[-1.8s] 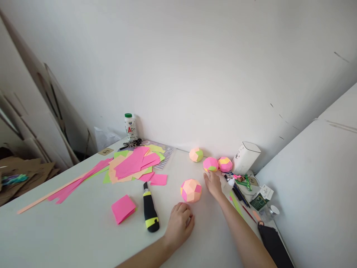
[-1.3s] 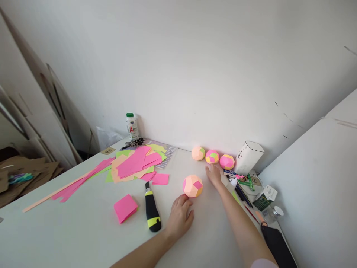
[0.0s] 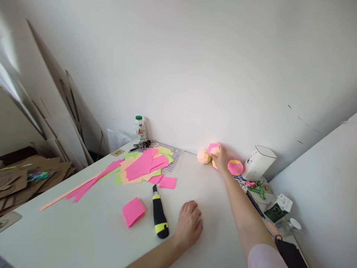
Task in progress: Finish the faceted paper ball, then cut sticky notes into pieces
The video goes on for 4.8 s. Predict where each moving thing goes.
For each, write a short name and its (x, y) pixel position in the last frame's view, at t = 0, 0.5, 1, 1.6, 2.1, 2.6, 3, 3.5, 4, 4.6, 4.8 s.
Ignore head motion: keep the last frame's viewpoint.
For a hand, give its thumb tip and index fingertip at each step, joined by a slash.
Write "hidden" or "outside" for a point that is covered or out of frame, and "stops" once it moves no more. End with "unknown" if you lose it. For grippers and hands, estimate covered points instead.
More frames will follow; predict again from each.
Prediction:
black and yellow utility knife: (159, 214) (159, 214) (159, 214) (159, 214) (159, 214) (159, 214) (178, 208) (222, 258) (223, 265) (223, 261) (222, 261)
left hand: (197, 220)/(202, 216) (197, 219)/(200, 217) (197, 219)/(200, 217) (201, 224)/(205, 224) outside outside outside/(198, 263) (219, 240)/(224, 245) (219, 244)/(221, 248) (217, 239)/(221, 236) (217, 239)/(220, 234)
right hand: (212, 152)/(219, 144) (213, 153)/(221, 144) (214, 153)/(217, 148) (211, 161)/(215, 152) (179, 219)/(180, 208) (160, 233)/(163, 216) (183, 217)/(178, 213) (221, 233)/(208, 250) (215, 241)/(210, 246) (217, 261)/(207, 234) (215, 244)/(204, 235)

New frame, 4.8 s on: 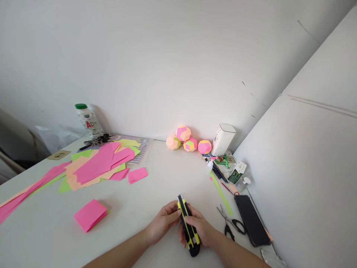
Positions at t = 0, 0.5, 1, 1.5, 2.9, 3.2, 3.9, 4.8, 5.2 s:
black and yellow utility knife: (189, 226) (216, 188) (223, 192) (223, 192) (219, 171) stops
stack of folded pink sticky notes: (90, 215) (90, 215) (90, 215) (97, 206) (185, 214) (186, 214) (185, 213) (181, 209) (182, 208)
black-handled scissors: (230, 223) (230, 223) (230, 223) hidden (230, 195) (227, 191) (219, 181) stops
left hand: (184, 210)/(189, 205) (182, 205)/(185, 208) (174, 207)/(176, 208) (108, 204)/(98, 194) (192, 227)/(191, 199) (192, 227)/(191, 198) (193, 232)/(187, 193) (182, 228)/(181, 193) (182, 225)/(175, 200)
right hand: (184, 215)/(176, 210) (216, 191)/(215, 185) (211, 202)/(209, 193) (226, 213)/(218, 205) (208, 177)/(209, 171) unknown

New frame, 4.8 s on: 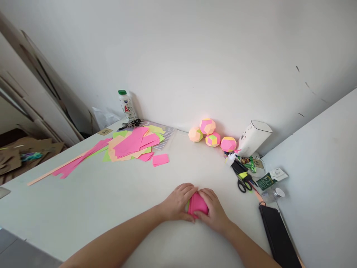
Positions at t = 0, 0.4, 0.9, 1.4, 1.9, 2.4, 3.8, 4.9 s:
black and yellow utility knife: (242, 172) (242, 172) (242, 172) (242, 172) (242, 172) (242, 172) (252, 182) hidden
stack of folded pink sticky notes: (197, 204) (198, 203) (200, 205) (199, 197) (197, 191) (193, 194) (196, 196) (197, 196)
left hand: (196, 223)/(199, 188) (197, 220)/(192, 193) (197, 220)/(194, 194) (195, 196)/(200, 196) (192, 197)/(195, 185) (190, 194)/(195, 185) (190, 195)/(196, 188) (190, 196)/(197, 189)
right hand: (195, 211)/(195, 192) (195, 213)/(195, 192) (195, 213)/(200, 198) (196, 197)/(199, 189) (199, 196)/(201, 181) (199, 198)/(192, 186) (257, 179)/(251, 184) unknown

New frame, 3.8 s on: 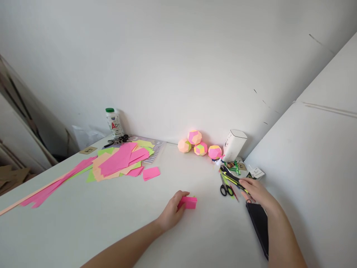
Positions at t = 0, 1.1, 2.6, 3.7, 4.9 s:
black and yellow utility knife: (235, 181) hidden (201, 190) (201, 194) (206, 198)
stack of folded pink sticky notes: (189, 203) (189, 203) (181, 201) stops
left hand: (183, 203)/(188, 195) (183, 204)/(189, 196) (176, 203)/(181, 191) stops

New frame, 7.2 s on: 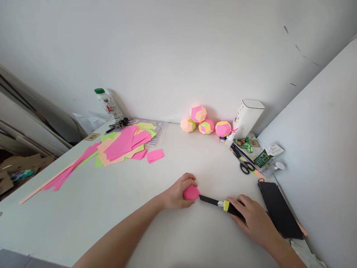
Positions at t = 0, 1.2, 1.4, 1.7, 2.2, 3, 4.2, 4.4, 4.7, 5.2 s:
left hand: (192, 200)/(198, 188) (191, 188)/(192, 184) stops

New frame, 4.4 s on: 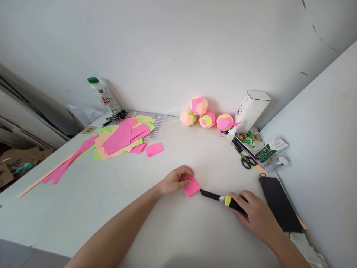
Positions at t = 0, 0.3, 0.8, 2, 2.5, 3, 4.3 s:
black and yellow utility knife: (230, 203) (230, 203) (229, 202) (219, 206) (217, 204) (204, 205) (226, 203)
stack of folded pink sticky notes: (191, 187) (191, 187) (192, 187) (194, 185) (191, 184) (187, 182) (166, 172)
cut pink sticky note piece: hidden hidden hidden hidden hidden (192, 181) (206, 188)
left hand: (192, 182)/(192, 178) (192, 182)/(192, 178) (191, 183)/(193, 179) (200, 220)/(200, 183) (192, 192)/(194, 176) (184, 192)/(189, 177) (181, 184)/(186, 177)
right hand: (235, 205)/(229, 194) (234, 206)/(229, 194) (233, 207)/(229, 195) (228, 215)/(218, 199) (225, 214)/(216, 197) (212, 215)/(204, 198) (232, 212)/(225, 198)

